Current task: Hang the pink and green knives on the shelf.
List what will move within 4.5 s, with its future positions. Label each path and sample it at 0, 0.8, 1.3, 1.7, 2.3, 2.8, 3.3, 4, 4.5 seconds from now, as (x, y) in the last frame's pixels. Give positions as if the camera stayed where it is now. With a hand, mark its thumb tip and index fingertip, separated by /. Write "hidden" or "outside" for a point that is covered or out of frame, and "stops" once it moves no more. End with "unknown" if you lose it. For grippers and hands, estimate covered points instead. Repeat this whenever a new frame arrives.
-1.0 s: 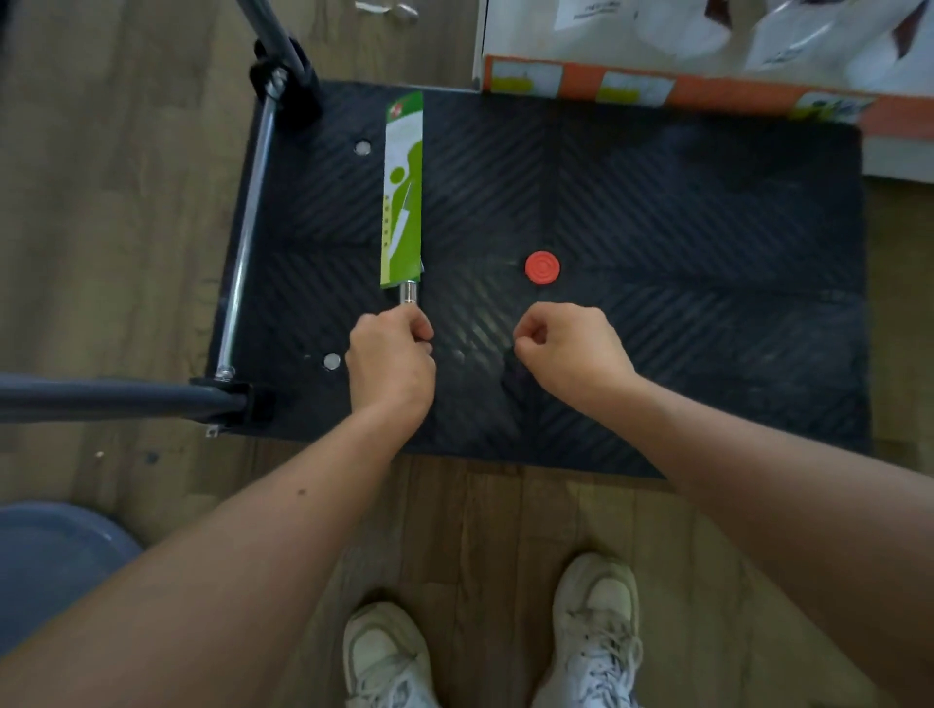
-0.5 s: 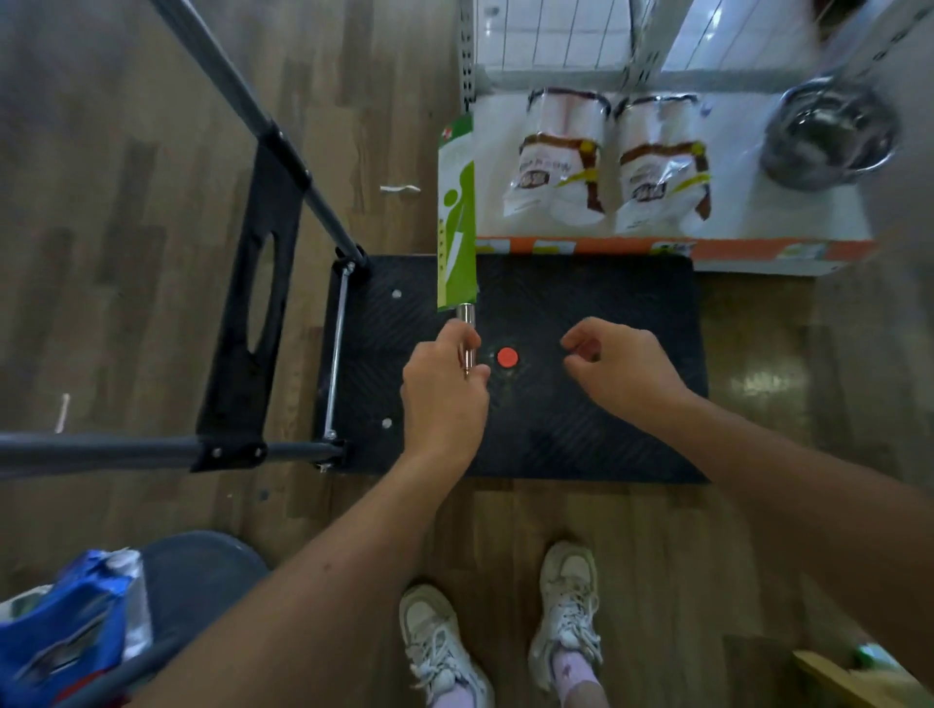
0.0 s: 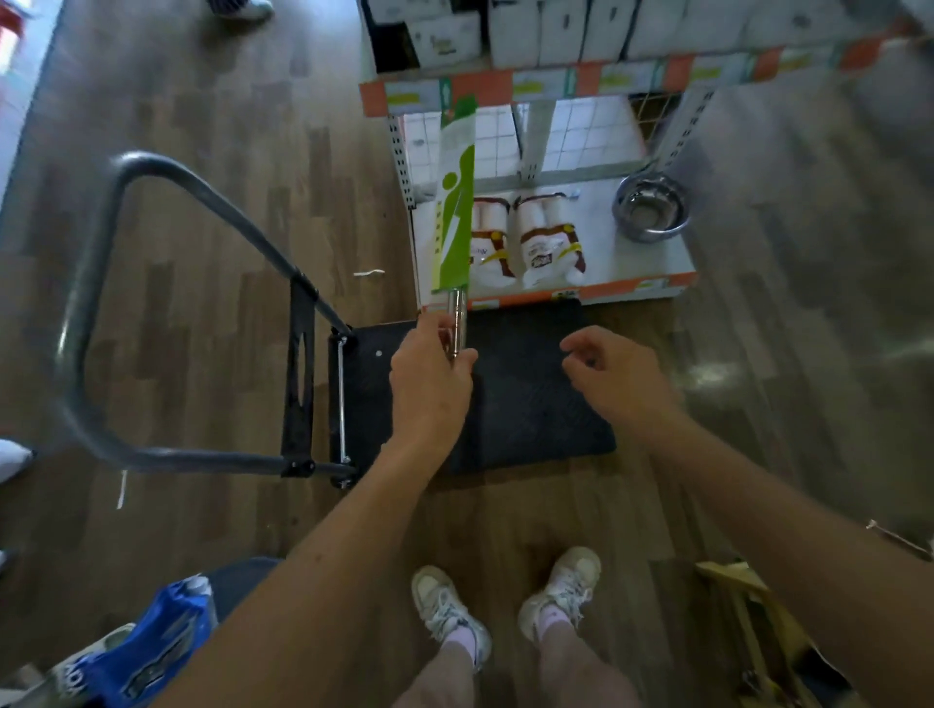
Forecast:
green-packaged knife with steel handle: (455, 228) outside outside outside outside outside outside outside outside
left hand: (473, 345)/(456, 316) (891, 204)/(860, 155) outside outside outside outside outside outside outside
right hand: (563, 354)/(556, 339) outside outside outside outside outside outside outside outside

